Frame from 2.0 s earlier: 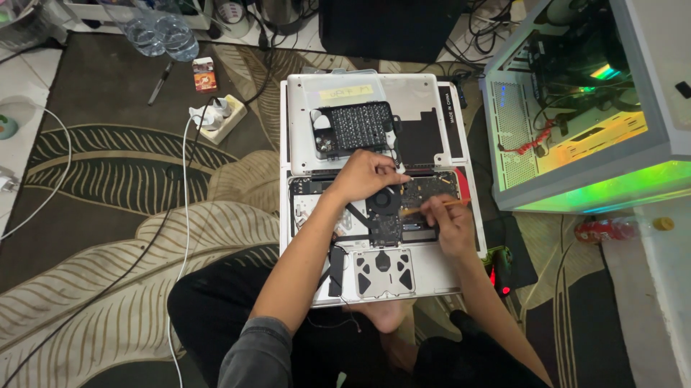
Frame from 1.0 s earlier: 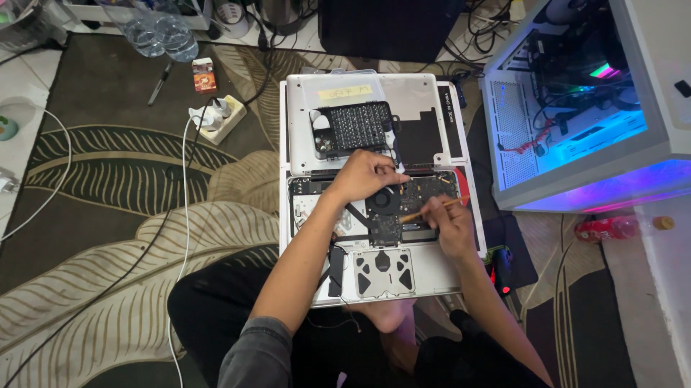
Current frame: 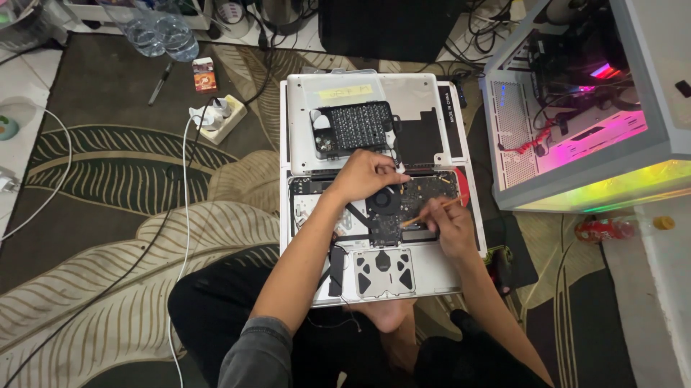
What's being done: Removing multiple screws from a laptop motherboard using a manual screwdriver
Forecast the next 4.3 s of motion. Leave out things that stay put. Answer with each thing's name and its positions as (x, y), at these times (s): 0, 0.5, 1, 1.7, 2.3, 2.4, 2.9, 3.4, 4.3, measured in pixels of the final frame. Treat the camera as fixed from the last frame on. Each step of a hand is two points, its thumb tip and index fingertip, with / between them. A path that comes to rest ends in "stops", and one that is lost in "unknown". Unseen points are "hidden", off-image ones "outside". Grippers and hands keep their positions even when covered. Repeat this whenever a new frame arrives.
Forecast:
small orange-handled brush: (431, 212) (432, 213) (430, 212) (429, 213) (432, 209) (431, 209) (437, 194) stops
right hand: (432, 200)/(420, 217) (433, 203)/(422, 222) (432, 202)/(420, 218) (429, 204)/(417, 219) (433, 200)/(421, 215) (430, 201)/(419, 214) (435, 187)/(424, 197) stops

